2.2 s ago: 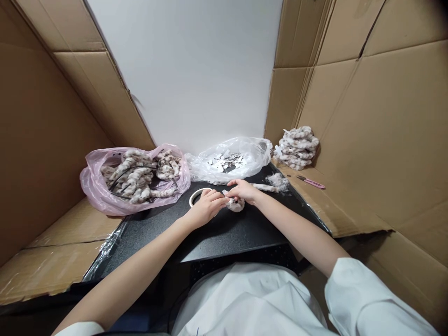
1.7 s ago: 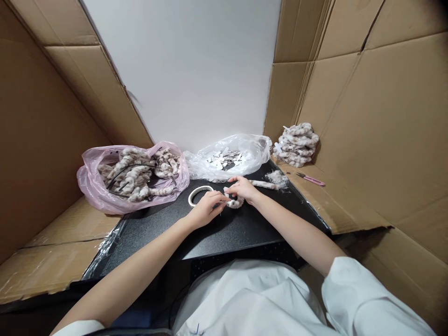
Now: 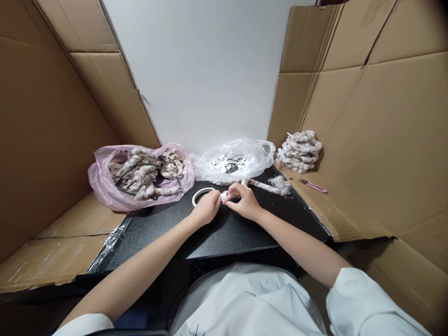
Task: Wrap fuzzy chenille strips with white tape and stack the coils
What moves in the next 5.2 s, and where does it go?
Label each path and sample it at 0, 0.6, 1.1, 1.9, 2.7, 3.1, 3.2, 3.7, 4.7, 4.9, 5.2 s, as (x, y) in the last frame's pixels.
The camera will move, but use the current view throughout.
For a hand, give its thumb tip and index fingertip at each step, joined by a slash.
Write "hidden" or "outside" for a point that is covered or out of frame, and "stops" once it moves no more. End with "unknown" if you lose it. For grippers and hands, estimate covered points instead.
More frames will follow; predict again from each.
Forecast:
fuzzy white-brown chenille strip: (246, 183) (247, 185) (240, 198) (242, 202) (262, 192) stops
left hand: (221, 197)/(221, 203) (223, 195)/(220, 205) (225, 203)/(227, 203) (230, 206)/(230, 206) (231, 207)/(226, 207) (230, 205)/(222, 205) (230, 205)/(221, 204) (228, 199)/(222, 198) (226, 198)/(226, 197) (227, 199)/(225, 199) (227, 200)/(221, 199)
right hand: (225, 202)/(229, 196) (224, 210)/(230, 196) (228, 186)/(228, 196) (227, 199)/(232, 188) (228, 199)/(231, 186) (227, 200)/(231, 189) (227, 201)/(230, 191) (227, 201)/(232, 196) (228, 201)/(231, 203) (228, 202)/(230, 204) (228, 202)/(227, 202)

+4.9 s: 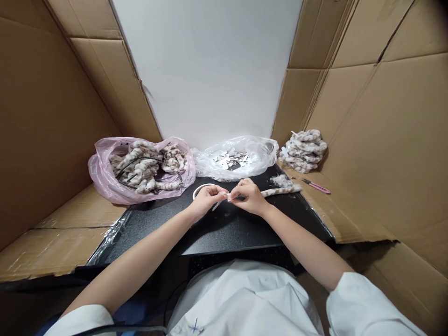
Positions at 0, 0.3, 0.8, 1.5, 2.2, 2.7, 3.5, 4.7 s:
fuzzy white-brown chenille strip: (265, 193) (264, 193) (265, 195) (264, 194) (262, 194) (264, 194) (264, 197) (245, 175)
left hand: (229, 196)/(227, 195) (229, 197)/(223, 196) (229, 192)/(222, 194) (226, 193)/(221, 195) (227, 195)/(225, 198) (226, 196)/(228, 193) (228, 198)/(228, 198) (205, 171)/(205, 179)
right hand: (230, 199)/(232, 201) (230, 199)/(228, 199) (228, 197)/(227, 190) (229, 196)/(229, 199) (229, 203)/(228, 207) (229, 196)/(230, 197) (229, 204)/(228, 206) unknown

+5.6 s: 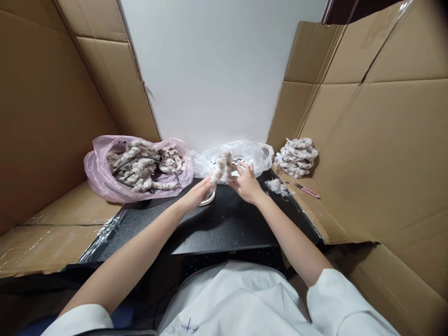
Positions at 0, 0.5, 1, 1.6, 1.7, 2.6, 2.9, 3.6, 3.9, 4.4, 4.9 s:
fuzzy white-brown chenille strip: (224, 161) (209, 187) (201, 183) (193, 178) (195, 181) (195, 182) stops
left hand: (213, 180)/(219, 177) (211, 184)/(209, 190) unknown
right hand: (229, 183)/(228, 185) (208, 215)/(212, 193) (246, 196)/(250, 185) (248, 202)/(245, 189) (256, 198)/(252, 187) (258, 180)/(252, 174) (248, 203)/(248, 188) (263, 201)/(260, 186) (241, 230)/(234, 202) (320, 202)/(300, 187) (313, 199)/(317, 176)

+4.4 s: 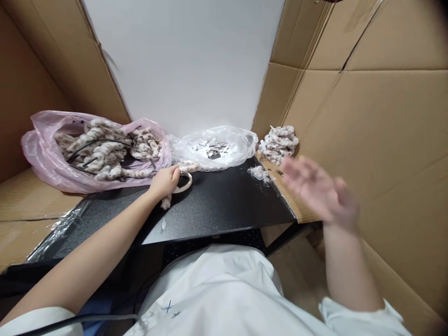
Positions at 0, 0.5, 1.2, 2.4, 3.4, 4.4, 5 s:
fuzzy white-brown chenille strip: (176, 171) (176, 170) (211, 178) (210, 179) (217, 176) (220, 181) (220, 180)
pink utility knife: (287, 176) (287, 176) (287, 176) (287, 176) (287, 176) (280, 160) (230, 185)
left hand: (179, 170)/(179, 178) (180, 169)/(179, 178) (204, 166)/(213, 173) (208, 178)/(204, 186) (209, 175)/(205, 170) (215, 185)/(221, 177) (217, 189)/(221, 177)
right hand: (296, 185)/(279, 173) (290, 183)/(295, 161) (216, 161)/(218, 170) (209, 174)/(215, 182) (247, 162)/(247, 165) (279, 165)/(276, 163) (227, 185)/(231, 191)

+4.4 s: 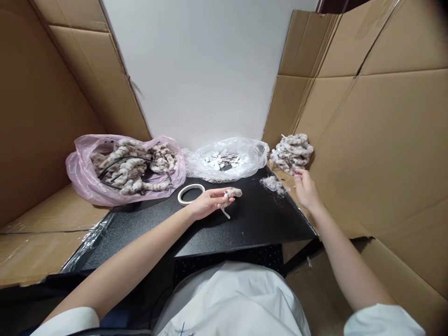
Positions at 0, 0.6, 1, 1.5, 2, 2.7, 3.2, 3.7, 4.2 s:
pink utility knife: (295, 171) (243, 198) (241, 200) (238, 202) (240, 202) (241, 203) (240, 203) (243, 201) (305, 187)
left hand: (228, 198)/(233, 190) (230, 202)/(233, 189) (232, 205)/(235, 194) (232, 205)/(234, 196) (232, 207)/(235, 197) stops
right hand: (294, 176)/(291, 173) (240, 198)/(244, 204) (237, 200)/(243, 206) (236, 201)/(242, 210) (236, 200)/(246, 212) (234, 202)/(244, 211) (235, 202)/(244, 212) (238, 199)/(247, 210) (298, 185)/(302, 189)

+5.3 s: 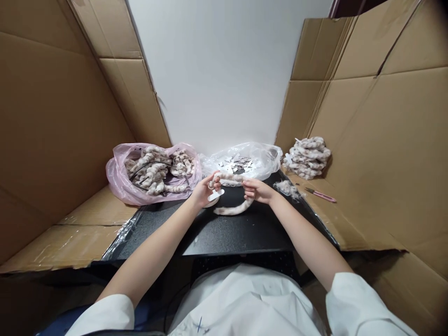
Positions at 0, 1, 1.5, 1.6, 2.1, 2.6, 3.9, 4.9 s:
fuzzy white-brown chenille strip: (246, 199) (226, 170) (241, 183) (247, 186) (236, 189) (234, 190) (234, 191) (235, 199)
right hand: (241, 182)/(244, 185) (262, 170)/(262, 171) (272, 164)/(269, 170) (273, 163)/(269, 168) (240, 185)/(240, 191) (232, 194)/(232, 198) (233, 187)/(240, 189) (243, 196)/(240, 196)

